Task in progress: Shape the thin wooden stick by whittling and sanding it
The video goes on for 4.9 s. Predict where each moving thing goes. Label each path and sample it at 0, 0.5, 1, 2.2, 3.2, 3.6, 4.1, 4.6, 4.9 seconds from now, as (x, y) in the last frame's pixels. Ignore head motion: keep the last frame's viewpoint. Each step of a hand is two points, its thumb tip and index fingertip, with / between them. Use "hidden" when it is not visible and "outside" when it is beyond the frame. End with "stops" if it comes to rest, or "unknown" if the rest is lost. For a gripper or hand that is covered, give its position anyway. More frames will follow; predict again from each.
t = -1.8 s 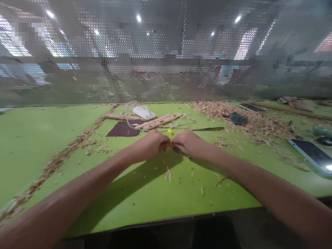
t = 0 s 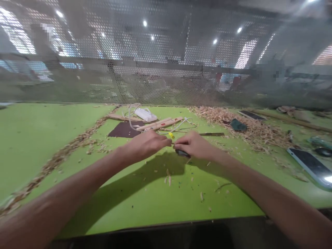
small green-backed sandpaper piece: (182, 152) (188, 152) (177, 149) (188, 156) (181, 145) (187, 151) (181, 149) (182, 150) (186, 154)
left hand: (166, 142)/(169, 148) (172, 146)/(166, 154) (167, 142)/(168, 150) (170, 148)/(168, 155) (170, 145)/(162, 154) (168, 145)/(165, 150) (166, 145)/(165, 152) (164, 144)/(165, 150) (166, 146)/(164, 151)
right hand: (173, 147)/(176, 153) (174, 153)/(182, 157) (174, 144)/(172, 150) (176, 151)/(181, 157) (175, 141)/(175, 145) (177, 150)/(183, 155) (176, 147)/(176, 148) (177, 145)/(178, 150) (178, 155)/(183, 159)

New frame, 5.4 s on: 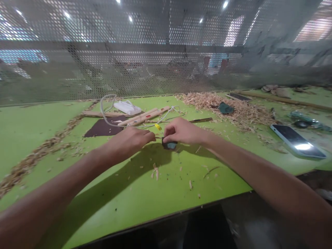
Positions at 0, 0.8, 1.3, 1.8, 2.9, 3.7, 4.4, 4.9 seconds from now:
thin wooden stick: (156, 138) (156, 137) (157, 138) (155, 137) (154, 134) (140, 145) (141, 141) (144, 138)
small green-backed sandpaper piece: (169, 145) (170, 142) (174, 142) hidden (166, 139) (170, 131) (173, 126) hidden
left hand: (146, 139)/(150, 143) (151, 138)/(151, 145) (148, 136)/(150, 141) (139, 139)/(147, 142) (143, 136)/(146, 141) (151, 139)/(140, 153) (151, 133)/(147, 149) (152, 133)/(148, 147)
right hand: (164, 141)/(165, 142) (166, 136)/(168, 143) (163, 144)/(171, 146) unknown

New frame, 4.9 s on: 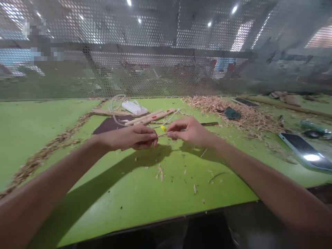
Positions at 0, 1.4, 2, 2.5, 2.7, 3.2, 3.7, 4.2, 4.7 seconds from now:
thin wooden stick: (150, 139) (158, 119) (163, 121) (170, 124) (169, 130) (167, 134) (164, 147) (153, 139) (155, 132)
thin dark metal knife: (208, 124) (208, 124) (208, 124) (208, 124) (208, 124) (208, 124) (208, 124) (201, 116) (197, 111)
left hand: (159, 135)/(154, 148) (148, 108)/(146, 116) (163, 127)/(164, 129) (168, 134)/(167, 135) (169, 138)/(166, 139) (167, 139)/(164, 140) (169, 141)/(168, 143) (163, 128)/(166, 132) (165, 127)/(158, 140)
right hand: (166, 136)/(165, 137) (173, 131)/(178, 137) (164, 145)/(173, 151) (164, 135)/(169, 139) (171, 124)/(174, 128) (178, 116)/(179, 122) (164, 132)/(169, 135) (200, 120)/(196, 122) (200, 114)/(196, 115)

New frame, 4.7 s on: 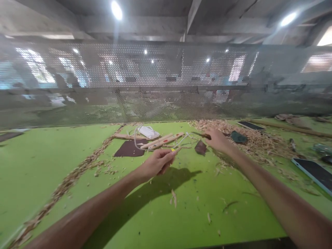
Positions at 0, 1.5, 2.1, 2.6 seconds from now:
thin dark metal knife: (202, 136) (182, 142) (184, 144) (183, 149)
left hand: (175, 152)/(169, 164) (174, 150)/(173, 151) (177, 156)/(178, 154) (174, 157)/(179, 157)
right hand: (205, 138)/(202, 139) (186, 144)/(179, 140) (179, 151)/(183, 156) (179, 156)/(183, 158)

